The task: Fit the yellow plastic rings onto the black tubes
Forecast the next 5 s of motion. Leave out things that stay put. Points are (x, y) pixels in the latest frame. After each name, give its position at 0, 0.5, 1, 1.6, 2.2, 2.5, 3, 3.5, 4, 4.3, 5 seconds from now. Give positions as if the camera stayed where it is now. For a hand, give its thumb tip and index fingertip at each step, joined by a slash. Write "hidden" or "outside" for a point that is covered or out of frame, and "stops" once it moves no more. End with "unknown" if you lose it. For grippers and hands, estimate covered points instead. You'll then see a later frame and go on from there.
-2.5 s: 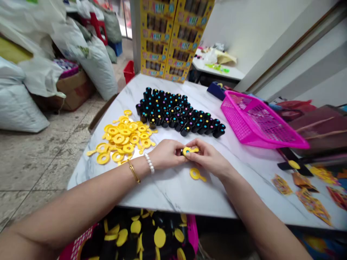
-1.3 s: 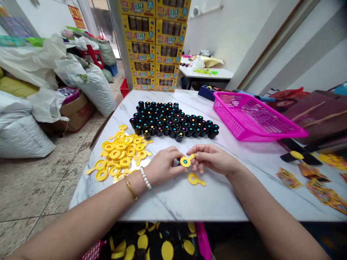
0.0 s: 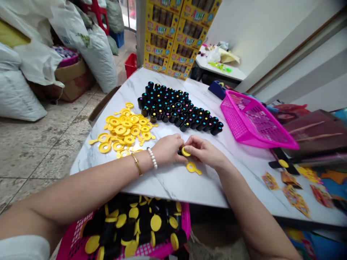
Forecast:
yellow plastic ring: (186, 151) (184, 159) (145, 232) hidden hidden hidden hidden hidden hidden hidden hidden
black tube with blue dot: (182, 150) (181, 153) (144, 222) hidden hidden hidden hidden hidden hidden hidden hidden
yellow plastic ring: (191, 167) (191, 167) (191, 167) (191, 148) (186, 148) (187, 147) (191, 146) (182, 143) stops
black tube with yellow dot: (185, 126) (185, 126) (185, 126) (185, 126) (179, 133) (180, 142) (180, 143) (178, 144) (178, 145) (179, 145) (181, 146)
left hand: (188, 164)/(182, 153) (175, 154)/(180, 152) (175, 146)/(181, 139) (181, 142)/(182, 131) (183, 142)/(181, 131) (183, 147)/(179, 145) (181, 148)/(181, 143) (183, 149)/(182, 147) (182, 149)/(180, 147) (182, 149)/(180, 147) (183, 140)/(179, 149)
right hand: (183, 149)/(187, 150) (183, 160)/(181, 153) (138, 251)/(139, 213) (195, 154)/(192, 149) (186, 142)/(182, 137) (191, 152)/(191, 148) (188, 150)/(190, 144) (184, 141)/(183, 139) (183, 141)/(183, 140) (183, 139)/(185, 139) (184, 141)/(187, 142)

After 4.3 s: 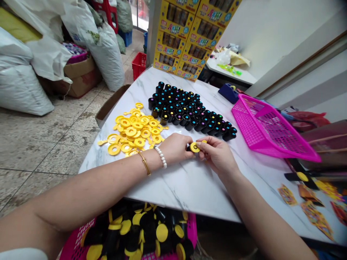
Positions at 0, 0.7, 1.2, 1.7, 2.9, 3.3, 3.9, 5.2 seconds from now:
yellow plastic ring: (195, 147) (197, 147) (199, 149) (197, 148) (198, 149) (198, 151) (208, 177) hidden
black tube with yellow dot: (189, 147) (192, 150) (191, 149) (190, 148) (188, 148) (187, 150) (199, 175) hidden
left hand: (195, 153)/(191, 150) (196, 143)/(191, 153) (199, 157)/(195, 151) (195, 158)/(192, 151) (195, 155)/(189, 152) (195, 155)/(189, 152) (200, 184)/(196, 174) (204, 147)/(203, 143)
right hand: (197, 142)/(198, 142) (198, 145)/(201, 146) (210, 146)/(202, 143) (197, 147)/(201, 145) (214, 174)/(214, 175) outside/(338, 174) (223, 193)/(222, 176) (247, 149)/(254, 132)

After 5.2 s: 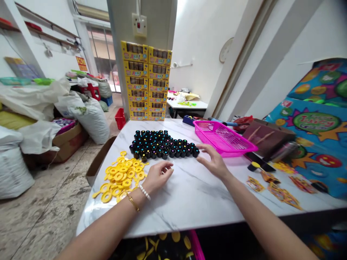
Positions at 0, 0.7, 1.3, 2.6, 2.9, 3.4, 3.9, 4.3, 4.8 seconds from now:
bunch of black tubes: (184, 149) (184, 149) (187, 149) (187, 158) (187, 158) (186, 158) (186, 159) (186, 159) (186, 162)
left hand: (173, 169)/(173, 166) (205, 174)/(205, 171) (203, 160)/(202, 162) (204, 173)/(201, 177) (190, 174)/(187, 179) (185, 172)/(182, 179) (206, 182)/(208, 179) (206, 179)/(208, 172) (204, 183)/(206, 177)
right hand: (197, 161)/(197, 149) (198, 127)/(185, 132) (188, 129)/(177, 136) (181, 138)/(175, 146) (181, 139)/(176, 147) (181, 139)/(175, 146) (180, 139)/(176, 145) (180, 140)/(176, 147) (180, 144)/(175, 151)

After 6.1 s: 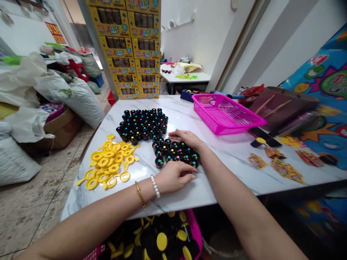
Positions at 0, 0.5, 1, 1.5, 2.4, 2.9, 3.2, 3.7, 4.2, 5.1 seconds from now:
yellow plastic ring: hidden hidden (121, 180) (126, 183) (168, 192) (162, 194) (161, 190) (161, 191) (159, 191) (162, 196)
black tube with blue dot: (159, 162) (159, 162) (159, 162) (159, 162) (159, 189) (159, 191) (157, 192) (157, 192) (155, 195) (158, 199)
left hand: (194, 176)/(198, 173) (188, 187)/(190, 188) (122, 185)/(127, 179) (105, 207)/(112, 202) (162, 195)/(160, 185) (163, 196)/(160, 189) (164, 197)/(161, 190) (163, 197)/(159, 193) (158, 190)/(162, 197) (167, 203)/(164, 198)
right hand: (175, 128)/(170, 134) (200, 128)/(198, 130) (164, 233)/(154, 231) (126, 189)/(130, 183) (169, 189)/(169, 185) (160, 184)/(161, 185) (158, 184)/(160, 183) (158, 183)/(162, 185) (158, 183)/(161, 185) (156, 193)/(159, 185)

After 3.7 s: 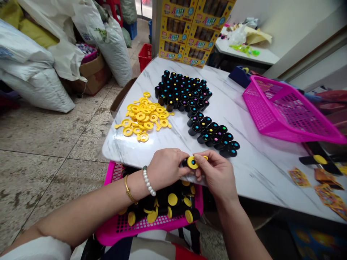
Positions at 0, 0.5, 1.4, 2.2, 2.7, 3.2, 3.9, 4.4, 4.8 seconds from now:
yellow plastic ring: hidden hidden hidden (142, 137) (190, 154) (199, 165) (184, 152) stops
black tube with blue dot: (194, 129) (194, 129) (194, 129) (194, 129) (194, 129) (193, 130) (176, 153) stops
left hand: (193, 169)/(188, 164) (194, 161)/(193, 169) (195, 175)/(192, 170) (156, 159)/(153, 149) (185, 152)/(182, 157) (198, 135)/(193, 127) (183, 160)/(184, 152) (182, 161)/(181, 154) (185, 157)/(182, 156)
right hand: (194, 155)/(195, 158) (194, 155)/(194, 158) (192, 162)/(191, 157) (172, 208)/(165, 191) (198, 175)/(197, 158) (201, 163)/(200, 158) (188, 148)/(187, 150) (185, 146)/(187, 151) (184, 145)/(187, 151)

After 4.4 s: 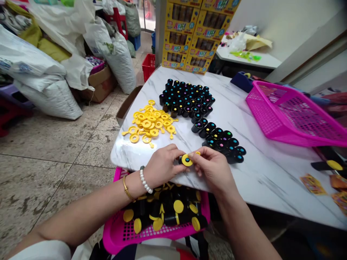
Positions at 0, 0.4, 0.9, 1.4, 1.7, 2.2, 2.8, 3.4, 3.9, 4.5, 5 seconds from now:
yellow plastic ring: (187, 160) (187, 159) (189, 160) (186, 159) (188, 168) hidden hidden hidden hidden hidden hidden
black tube with blue dot: (181, 160) (182, 160) (183, 162) (181, 161) (189, 176) hidden hidden hidden hidden hidden hidden
yellow plastic ring: hidden hidden hidden hidden hidden hidden hidden (176, 128) (181, 168) (181, 180) (206, 183)
black tube with purple dot: hidden hidden hidden hidden hidden (197, 126) (197, 126) (197, 126) (197, 126) (197, 126) (186, 157)
left hand: (188, 167)/(187, 160) (191, 164)/(188, 162) (192, 166)/(192, 156) (188, 165)/(188, 163) (195, 185)/(181, 186) (121, 204)/(116, 190) (128, 174)/(124, 156) (174, 145)/(171, 141) (173, 186)/(176, 179) (200, 134)/(195, 124) (189, 161)/(189, 151)
right hand: (191, 152)/(193, 158) (190, 152)/(193, 157) (199, 156)/(193, 161) (187, 154)/(190, 155) (187, 185)/(183, 166) (164, 227)/(170, 194) (205, 199)/(202, 196) (210, 189)/(208, 184) (192, 186)/(189, 172) (187, 186)/(178, 186) (207, 179)/(208, 179)

